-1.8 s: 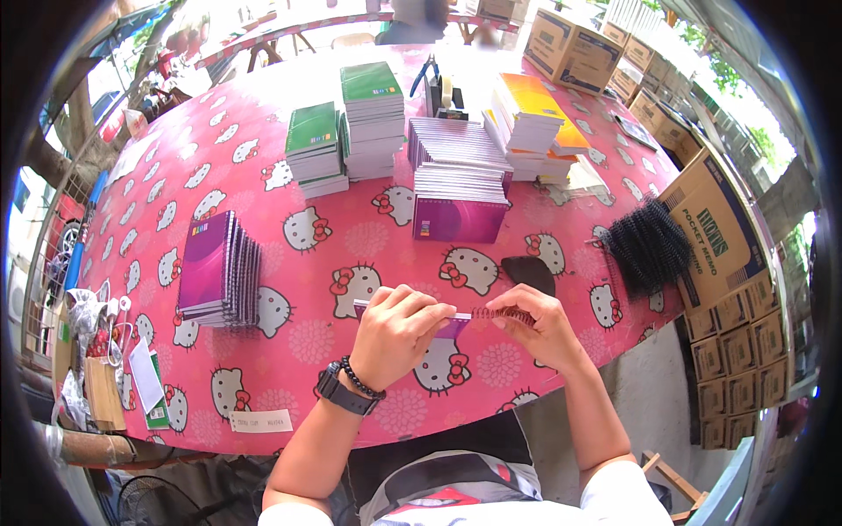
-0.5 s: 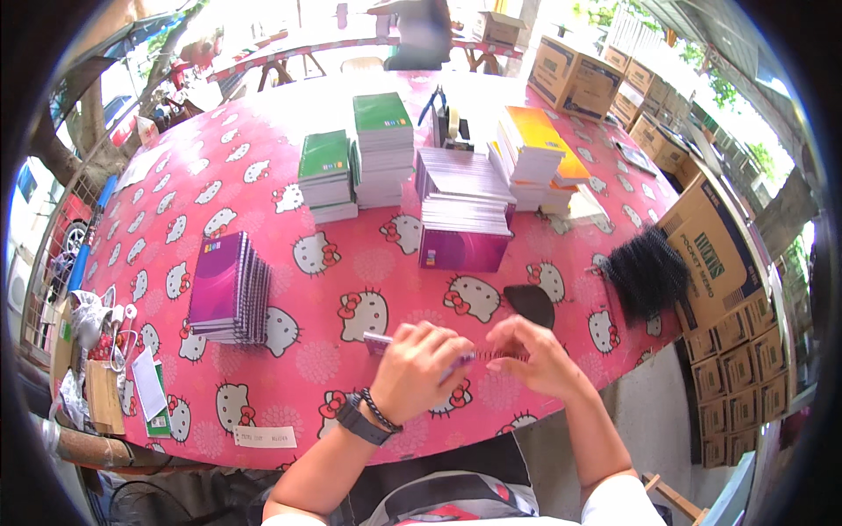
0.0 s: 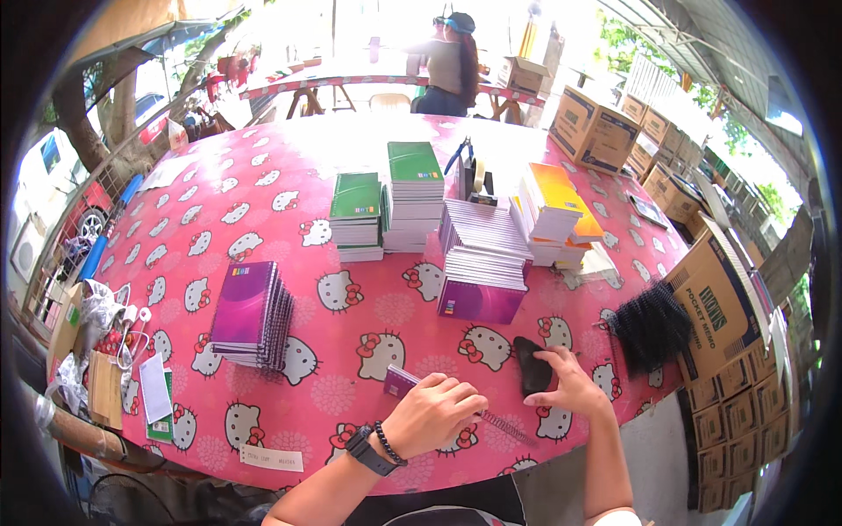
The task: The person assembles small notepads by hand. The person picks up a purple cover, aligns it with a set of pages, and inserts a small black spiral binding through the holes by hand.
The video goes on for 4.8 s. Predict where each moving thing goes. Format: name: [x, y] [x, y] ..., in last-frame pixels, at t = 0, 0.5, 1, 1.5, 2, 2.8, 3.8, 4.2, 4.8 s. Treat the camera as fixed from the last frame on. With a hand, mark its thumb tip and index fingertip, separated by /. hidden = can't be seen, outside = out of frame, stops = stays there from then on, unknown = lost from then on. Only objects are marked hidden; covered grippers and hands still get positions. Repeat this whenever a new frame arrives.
purple notepad: [424, 396] [428, 393] [432, 398] [435, 394] [435, 393] [445, 393] [476, 441] [456, 444] [252, 302]
black rubber pad: [531, 367] [500, 357] [483, 394] [476, 389] [464, 382] [457, 355] stops
black spiral coil: [507, 429] [500, 421] [501, 422] [502, 421] [482, 410] [458, 391] [463, 416] [440, 411] hidden
left hand: [479, 419]/[480, 403] [471, 410]/[465, 398] [455, 405]/[447, 393] [442, 398]/[419, 361] [442, 396]/[419, 372] [445, 397]/[423, 372] [455, 421]/[446, 409] [441, 405]/[426, 398] [234, 324]/[216, 315]
right hand: [527, 399]/[539, 354] [495, 378]/[510, 348] [503, 399]/[487, 385] [500, 393]/[476, 378] [486, 384]/[466, 372] [458, 371]/[462, 343] [460, 423]/[475, 407] [456, 427]/[463, 387] [478, 407]/[490, 356]

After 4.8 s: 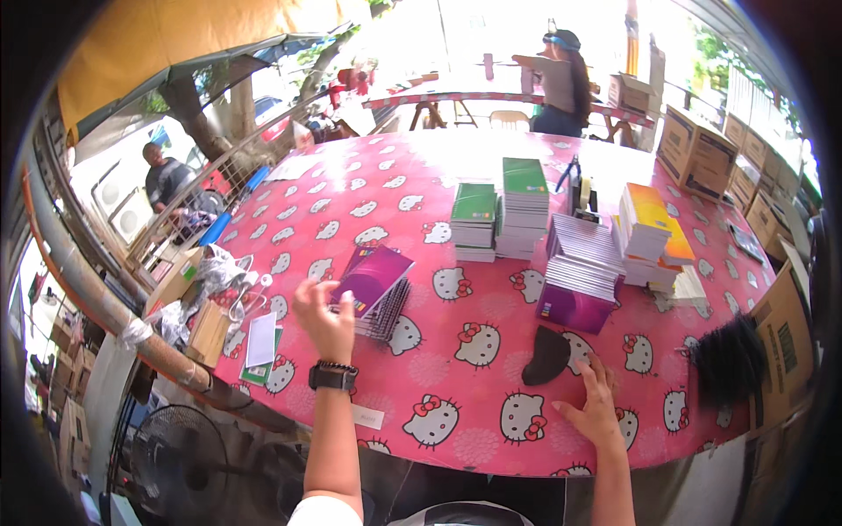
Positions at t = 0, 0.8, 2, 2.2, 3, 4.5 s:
black rubber pad: [546, 356] [546, 356] [568, 339] [590, 335] [619, 365] [619, 365]
left hand: [352, 296]/[337, 286] [390, 299]/[350, 255] [567, 301]/[580, 284] [569, 302]/[580, 287] [521, 351]/[527, 340] [528, 363]/[541, 357]
right hand: [553, 411]/[573, 364] [548, 398]/[558, 361] [567, 374]/[574, 355] [587, 365]/[596, 349] [549, 361]/[558, 351] [701, 373]/[707, 360]

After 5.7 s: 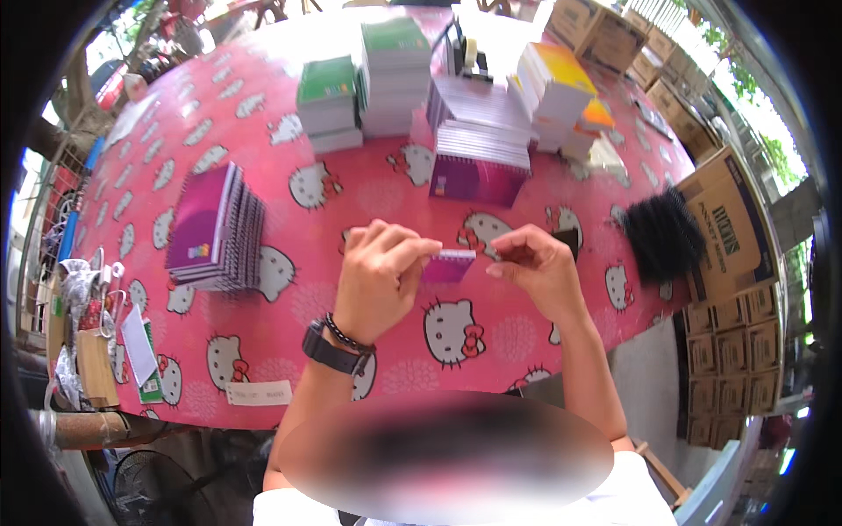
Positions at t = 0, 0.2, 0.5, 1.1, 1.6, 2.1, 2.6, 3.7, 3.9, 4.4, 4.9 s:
purple notepad: [432, 264] [437, 272] [437, 276] [437, 280] [442, 285] [455, 282] [449, 284] [421, 290] [422, 290] [424, 296] [427, 308]
black rubber pad: [564, 243] [564, 243] [564, 243] [564, 243] [564, 243] [564, 243] [564, 243] [550, 253] [536, 263] [524, 266] [504, 300]
black spiral coil: [507, 255] [504, 259] [494, 270] [484, 273] [481, 272] [482, 269] [471, 273] [486, 302] [487, 308] [485, 321] [462, 320]
left hand: [419, 258]/[434, 249] [425, 263]/[440, 254] [417, 267]/[437, 257] [424, 272]/[443, 263] [434, 269]/[447, 262] [440, 267]/[452, 262] [439, 274]/[450, 265] [471, 303]/[463, 286] [469, 309]/[463, 292] [475, 317]/[470, 301] [451, 316]/[438, 302]
right hand: [489, 268]/[494, 248] [484, 272]/[485, 250] [477, 281]/[473, 265] [477, 285]/[473, 262] [472, 274]/[476, 264] [475, 269]/[473, 235] [468, 274]/[463, 243] [538, 281]/[559, 237] [529, 294]/[539, 259] [501, 279]/[530, 262] [539, 335]/[488, 313]

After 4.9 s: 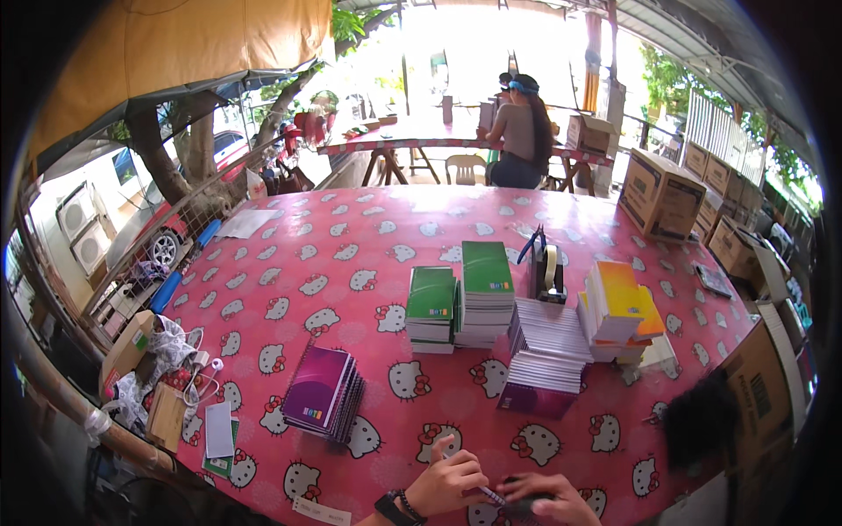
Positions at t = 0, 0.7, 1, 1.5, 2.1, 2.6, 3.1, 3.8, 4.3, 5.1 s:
purple notepad: [474, 489] [466, 489] [466, 475] [474, 485] [488, 488] [504, 499] [504, 512] [495, 513] [482, 512] [283, 378]
black rubber pad: [522, 498] [510, 490] [515, 482] [511, 479] [517, 471] [519, 465] [519, 465] [519, 465] [519, 465] [601, 464]
black spiral coil: [497, 501] [480, 483] [473, 475] [482, 482] [495, 480] [505, 479] [509, 490] [500, 492] hidden hidden
left hand: [490, 497]/[483, 486] [489, 504]/[499, 462] [476, 481]/[465, 437] [473, 486]/[470, 469] [483, 484]/[479, 468] [489, 486]/[488, 475] [496, 490]/[498, 480] [494, 494]/[496, 486] [486, 490]/[482, 480] [288, 310]/[293, 309]
right hand: [544, 522]/[515, 502] [523, 499]/[505, 487] [527, 490]/[504, 480] [514, 489]/[502, 473] [525, 479]/[530, 461] [509, 491]/[511, 479] [510, 496]/[515, 480] [496, 498]/[509, 485] [488, 496]/[495, 485] [571, 471]/[578, 454]

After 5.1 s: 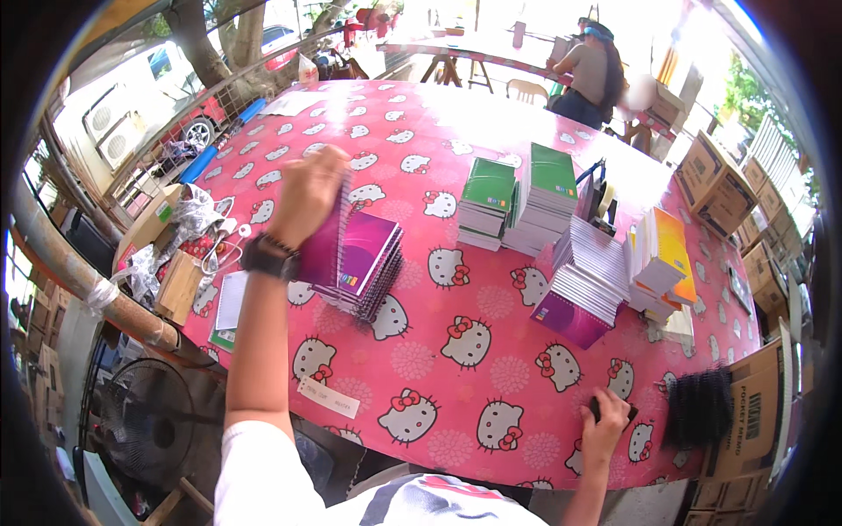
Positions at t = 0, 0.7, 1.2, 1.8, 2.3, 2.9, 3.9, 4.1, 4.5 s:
purple notepad: [320, 237] [358, 251] [354, 257] [358, 254] [346, 252] stops
purple notepad: hidden hidden hidden hidden hidden [525, 345] [511, 350] [511, 350] [504, 340]
left hand: [340, 165]/[344, 167] [305, 254]/[327, 245] [302, 264]/[328, 253] [308, 258]/[325, 248] [284, 279]/[267, 259] [507, 335]/[510, 323] [498, 359]/[493, 339] [498, 358]/[494, 340] [491, 340]/[484, 321]
right hand: [580, 409]/[592, 393] [398, 218]/[386, 217] [399, 222]/[384, 229] [398, 221]/[389, 222] [580, 319]/[588, 304] [543, 350]/[548, 346] [527, 360]/[532, 351] stops

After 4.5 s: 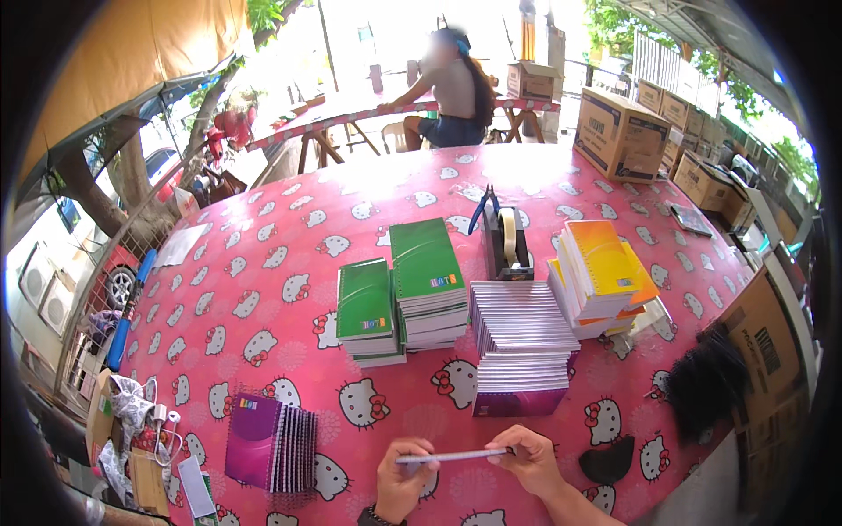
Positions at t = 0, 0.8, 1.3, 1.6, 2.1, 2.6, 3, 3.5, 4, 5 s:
purple notepad: [453, 456] [461, 460] [446, 458] [443, 460] [445, 464] [448, 468] [450, 465] [449, 467] [448, 467] [454, 474]
black rubber pad: [606, 460] [606, 460] [606, 460] [606, 460] [606, 460] [606, 460] [606, 460] [601, 453] [594, 439] [517, 472]
black spiral coil: hidden hidden [671, 387] [556, 441] [519, 454] [520, 468] [525, 473] [534, 487] [527, 485] [515, 495]
left hand: [438, 464]/[422, 450] [480, 457]/[500, 447] [471, 456]/[484, 449] [472, 459]/[481, 450] [475, 463]/[484, 457] [477, 467]/[485, 460] [501, 475]/[500, 465] [501, 479]/[493, 471] [493, 484]/[490, 473] [480, 488]/[474, 478]
right hand: [488, 459]/[492, 449] [649, 393]/[659, 383] [679, 374]/[680, 360] [550, 446]/[546, 431] [511, 458]/[503, 451] [508, 468]/[501, 454] [526, 468]/[524, 442] [583, 474]/[621, 436] [588, 457]/[592, 421] [539, 488]/[505, 465]

